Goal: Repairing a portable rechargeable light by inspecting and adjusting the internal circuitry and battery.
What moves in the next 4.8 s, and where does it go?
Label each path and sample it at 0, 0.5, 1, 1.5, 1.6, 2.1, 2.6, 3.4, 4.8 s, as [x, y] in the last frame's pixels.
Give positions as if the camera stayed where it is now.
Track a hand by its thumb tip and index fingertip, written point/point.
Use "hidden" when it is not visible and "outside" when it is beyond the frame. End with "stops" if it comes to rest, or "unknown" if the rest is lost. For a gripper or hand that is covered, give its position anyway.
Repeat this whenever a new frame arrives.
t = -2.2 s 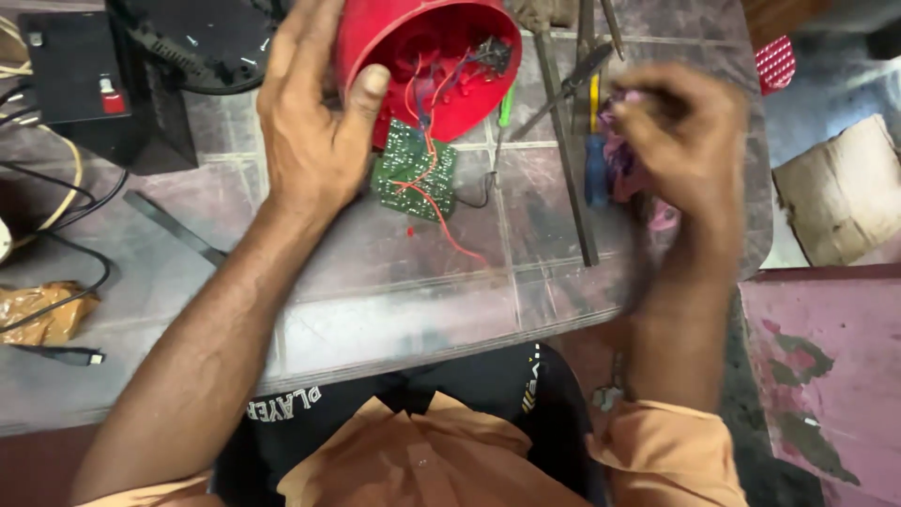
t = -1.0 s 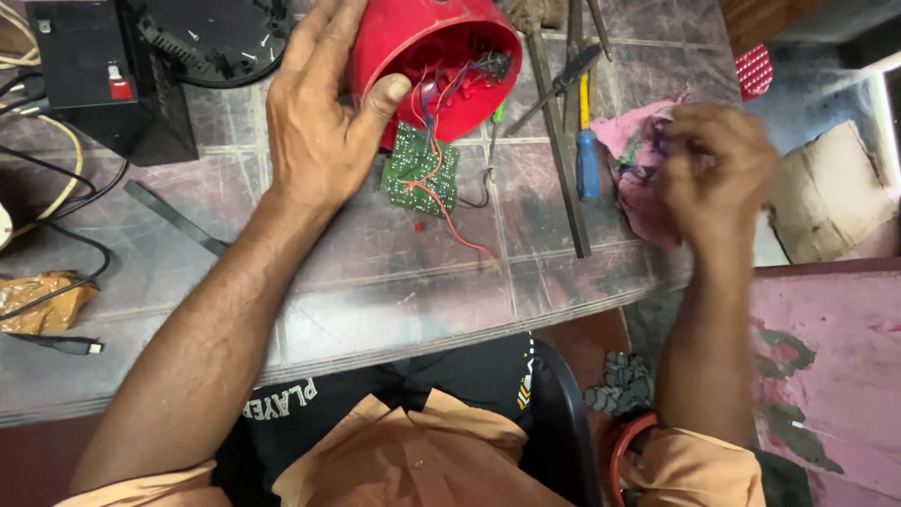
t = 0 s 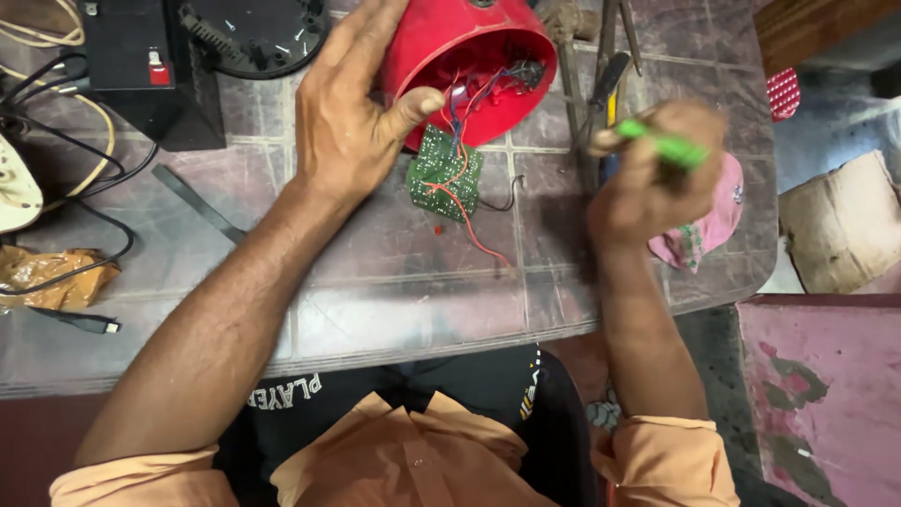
green-handled screwdriver: [636, 132] [550, 136] [535, 124] [547, 113] [529, 110] [539, 107] [647, 139] [598, 159] [581, 184]
left hand: [444, 106]/outside [444, 109]/outside [445, 114]/outside [444, 116]/outside [445, 117]/[396, 2] [446, 118]/[395, 0] [448, 116]/outside [515, 189]/[500, 168] [465, 146]/[478, 119]
right hand: [630, 129]/[646, 119] [551, 142]/[563, 125] [543, 134]/[556, 115] [558, 121]/[565, 102] [532, 112]/[541, 96] [550, 111]/[555, 101] [679, 140]/[674, 128] [640, 157]/[618, 148] [592, 177]/[594, 169]

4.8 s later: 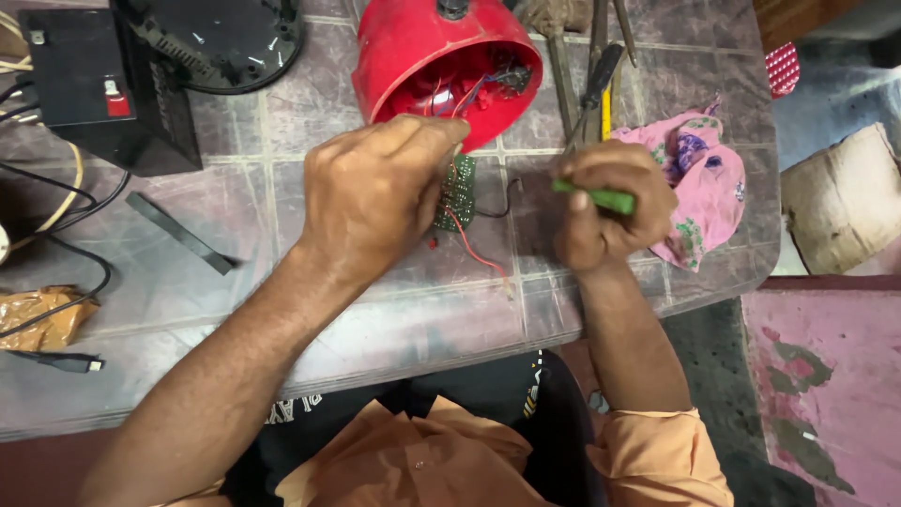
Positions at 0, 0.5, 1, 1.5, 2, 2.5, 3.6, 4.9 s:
green-handled screwdriver: [569, 189] [551, 148] [543, 158] [549, 161] [542, 144] [579, 158] [593, 144] [571, 151]
left hand: [445, 154]/[457, 127] [453, 155]/[457, 134] [456, 152]/[455, 134] [468, 155]/[454, 144] [468, 158]/[449, 150] [468, 175]/[466, 154] [297, 152]/[303, 149] [359, 105]/[354, 78]
right hand: [579, 182]/[581, 172] [551, 155]/[559, 149] [544, 158]/[552, 155] [556, 158]/[566, 157] [547, 144]/[559, 138] [617, 145]/[614, 141] [632, 142]/[636, 132] [597, 169]/[613, 150]

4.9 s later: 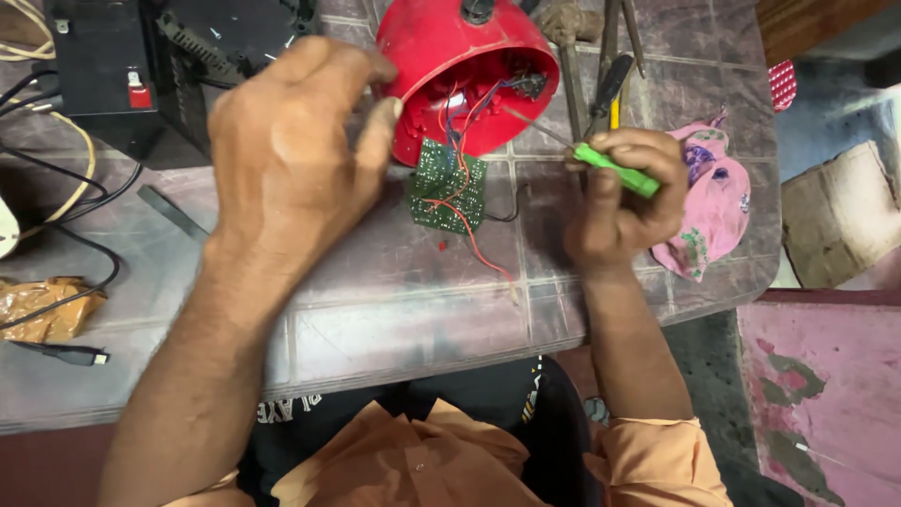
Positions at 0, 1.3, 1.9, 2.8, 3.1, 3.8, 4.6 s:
green-handled screwdriver: [584, 152] [513, 137] [542, 138] [499, 146] [473, 147] [575, 163] [538, 155]
left hand: [384, 99]/[382, 73] [393, 114]/[394, 80] [390, 115]/[389, 81] [393, 114]/[391, 81] [394, 114]/[394, 81] [465, 160]/[452, 124] [462, 152]/[455, 140]
right hand: [610, 170]/[625, 152] [516, 148]/[527, 140] [560, 158]/[577, 145] [497, 160]/[513, 152] [475, 168]/[482, 161] [621, 171]/[627, 145] [560, 151]/[573, 141]

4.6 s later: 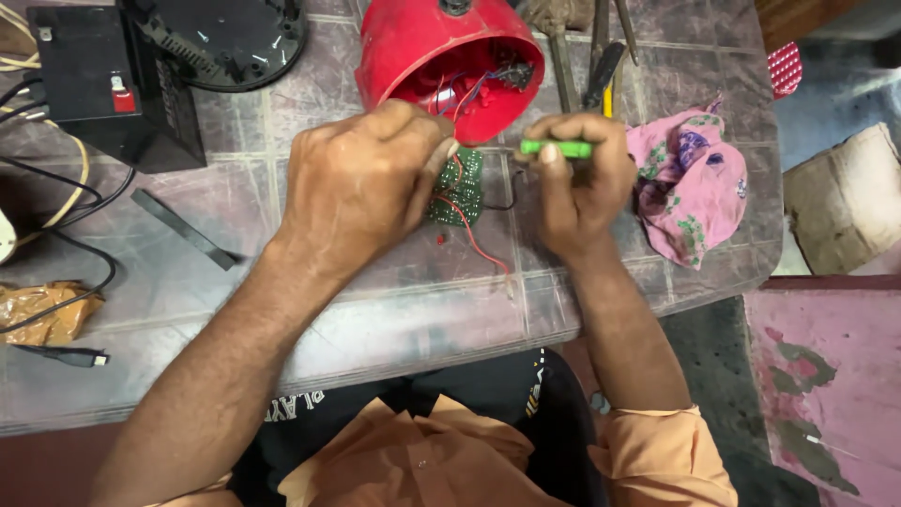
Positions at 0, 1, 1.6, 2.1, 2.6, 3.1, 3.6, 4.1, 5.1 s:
red plastic lamp housing: [450, 68] [450, 68] [450, 68] [450, 68] [450, 68] [450, 68] [469, 71] stops
green-handled screwdriver: [529, 146] [544, 129] [564, 154] [585, 149] [599, 134] [582, 138] [566, 141] [590, 136] [585, 126]
left hand: [449, 146]/[442, 133] [456, 154]/[448, 138] [459, 167]/[455, 128] [446, 133]/[446, 133] [283, 57]/[246, 81] [385, 150]/[337, 82] [416, 151]/[372, 99] [416, 149]/[371, 100] [410, 144]/[368, 95]
right hand: [551, 142]/[564, 131] [564, 137]/[582, 123] [599, 152]/[617, 143] [624, 150]/[644, 141] [606, 143]/[662, 125] [580, 150]/[629, 143] [574, 148]/[618, 126] [593, 147]/[632, 137] [590, 138]/[619, 125]

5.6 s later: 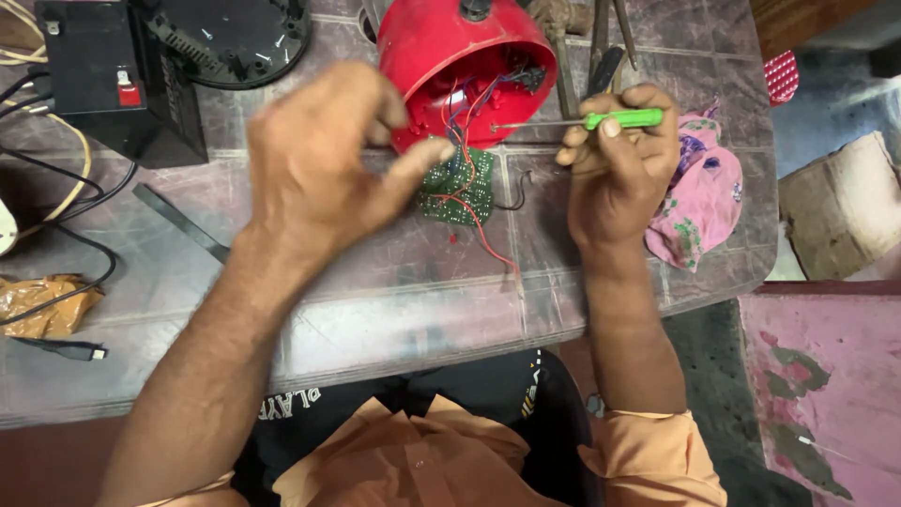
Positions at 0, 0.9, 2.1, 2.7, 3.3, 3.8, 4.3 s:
red plastic lamp housing: [466, 70] [466, 70] [466, 70] [466, 70] [467, 68] [447, 61] [415, 63]
green circuit board with wires: [456, 184] [456, 184] [456, 184] [456, 184] [456, 184] [429, 176] [425, 170]
green-handled screwdriver: [591, 121] [562, 134] [596, 125] [596, 125] [598, 108] [544, 131] [522, 141]
left hand: [448, 150]/[390, 115] [468, 186]/[465, 153] [289, 91]/[302, 54] [290, 70]/[300, 35] [415, 150]/[381, 8] [376, 115]/[344, 9] [344, 102]/[341, 15]
right hand: [611, 121]/[633, 91] [579, 131]/[599, 109] [626, 117]/[631, 106] [623, 117]/[634, 108] [606, 135]/[617, 123] [555, 149]/[574, 132] [530, 159]/[557, 139]

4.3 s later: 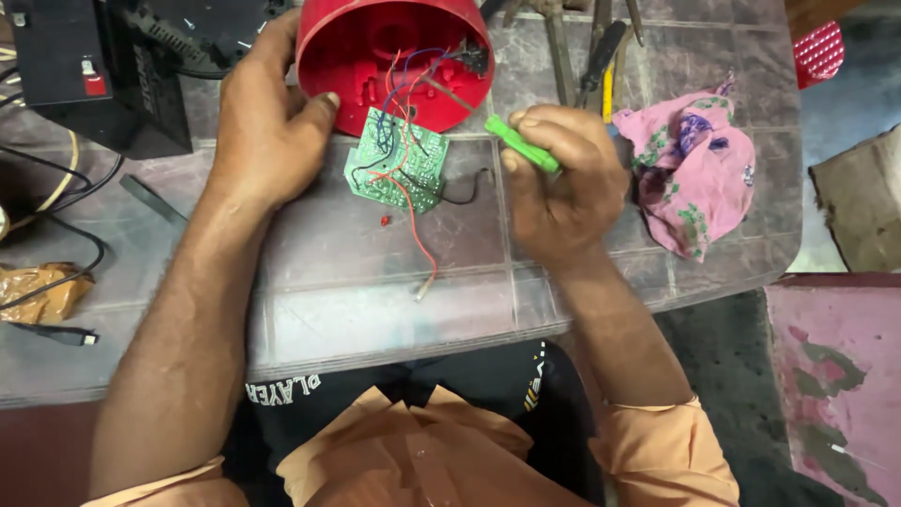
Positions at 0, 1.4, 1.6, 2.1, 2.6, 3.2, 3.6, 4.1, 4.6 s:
red plastic lamp housing: [394, 54] [494, 42] [507, 42] [501, 41] [519, 51] [499, 43] [419, 20] [374, 17] [425, 22]
green circuit board with wires: [397, 161] [429, 182] [436, 180] [438, 173] [444, 189] [439, 171] [416, 129] [377, 122] [419, 141]
green-handled screwdriver: [496, 127] [544, 90] [549, 92] [550, 91] [564, 107] [545, 101] [537, 85] [572, 102] [566, 76]
left hand: [326, 97]/[318, 9] [420, 151]/[356, 4] [430, 155]/[365, 16] [419, 143]/[357, 14] [446, 171]/[406, 35] [413, 131]/[363, 6] [335, 66]/outside [278, 35]/outside [339, 70]/outside
right hand: [506, 145]/[531, 123] [583, 83]/[570, 73] [591, 83]/[569, 72] [594, 85]/[581, 78] [591, 87]/[578, 52] [586, 89]/[586, 77] [564, 103]/[570, 89] [592, 137]/[610, 116] [580, 127]/[598, 92]

